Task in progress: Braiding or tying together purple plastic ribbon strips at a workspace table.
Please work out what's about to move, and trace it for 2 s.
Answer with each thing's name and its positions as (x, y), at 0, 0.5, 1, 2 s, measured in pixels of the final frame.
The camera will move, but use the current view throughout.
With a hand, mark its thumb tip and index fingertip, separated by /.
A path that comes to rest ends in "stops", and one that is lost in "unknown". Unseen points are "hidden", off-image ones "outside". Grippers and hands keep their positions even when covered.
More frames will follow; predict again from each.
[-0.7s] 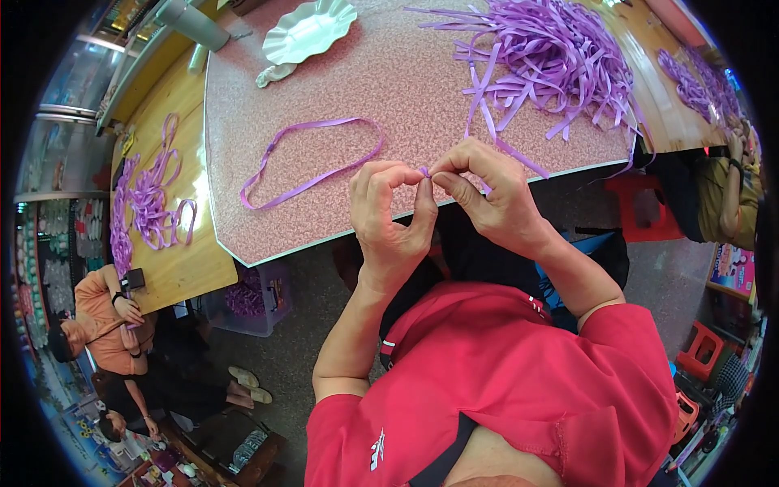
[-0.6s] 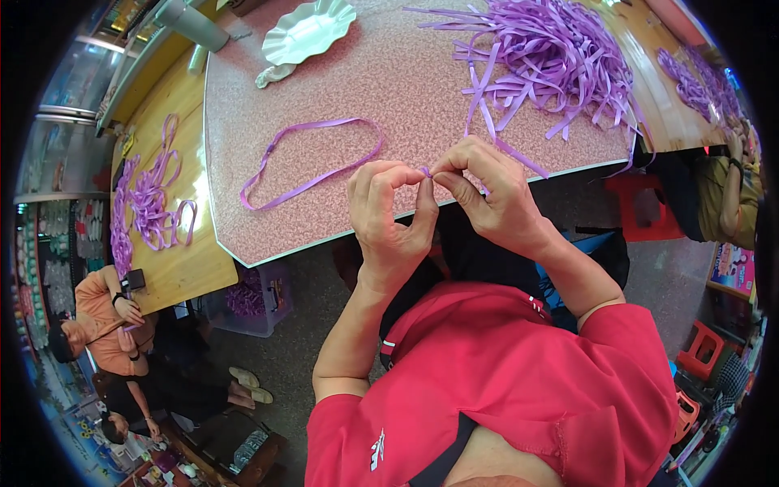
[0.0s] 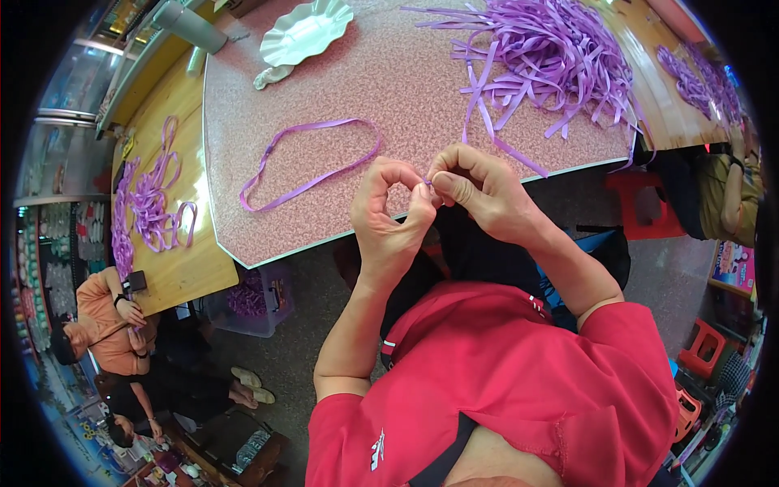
right hand: (435, 179)/(432, 180) (440, 177)/(444, 169) (437, 178)/(437, 174) (437, 186)/(436, 180)

